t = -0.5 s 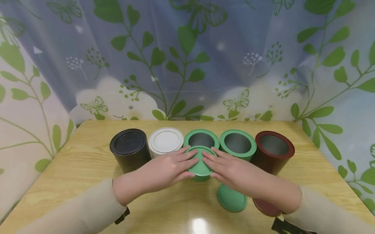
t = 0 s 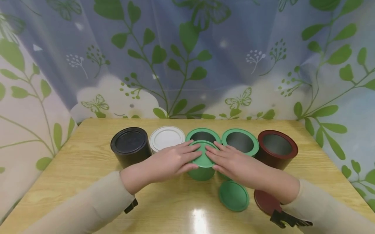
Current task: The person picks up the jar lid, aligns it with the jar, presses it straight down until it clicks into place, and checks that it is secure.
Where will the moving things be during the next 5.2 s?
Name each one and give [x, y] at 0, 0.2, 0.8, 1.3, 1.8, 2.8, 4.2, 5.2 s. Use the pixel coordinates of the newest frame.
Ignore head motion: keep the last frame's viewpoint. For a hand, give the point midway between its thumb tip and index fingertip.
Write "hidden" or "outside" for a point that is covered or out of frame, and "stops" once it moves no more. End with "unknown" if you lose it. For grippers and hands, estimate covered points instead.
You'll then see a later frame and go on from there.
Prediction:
green round jar lid: [203, 154] [203, 152] [203, 145] [202, 142] stops
left hand: [199, 158] [200, 156] [199, 149] [200, 146] [200, 145] [205, 147] [200, 146] [200, 145]
right hand: [208, 160] [209, 157] [207, 148] unknown

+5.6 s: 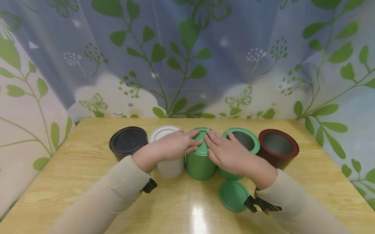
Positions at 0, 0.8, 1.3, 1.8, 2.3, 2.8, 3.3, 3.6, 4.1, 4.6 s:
left hand: [200, 144] [200, 145] [207, 154] [214, 193] [226, 200] [228, 199] [230, 201] [230, 200] [230, 199] [233, 196]

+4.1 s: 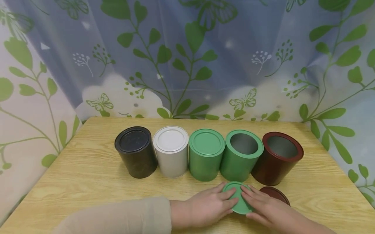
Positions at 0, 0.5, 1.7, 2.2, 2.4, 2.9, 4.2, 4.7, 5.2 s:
green round jar lid: [239, 198] [241, 195] [249, 176] [250, 166] [250, 163] [250, 158] [243, 144] stops
left hand: [233, 200] [236, 198] [243, 181] [243, 172] [244, 168] [244, 162] unknown
right hand: [241, 199] [242, 197] [251, 181] [251, 171] [251, 167] [250, 161] [245, 149] stops

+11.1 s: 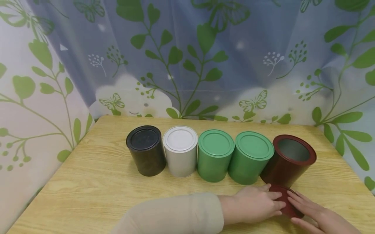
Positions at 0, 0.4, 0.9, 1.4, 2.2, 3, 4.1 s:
dark red round jar lid: [287, 201] [291, 198] [298, 194] [303, 184] [299, 164] [294, 151] [294, 149]
left hand: [279, 205] [283, 202] [289, 197] [294, 189] [293, 171] [290, 159] [290, 153]
right hand: [282, 202] [285, 201] [293, 198] [297, 189] [298, 166] [293, 154] [292, 150]

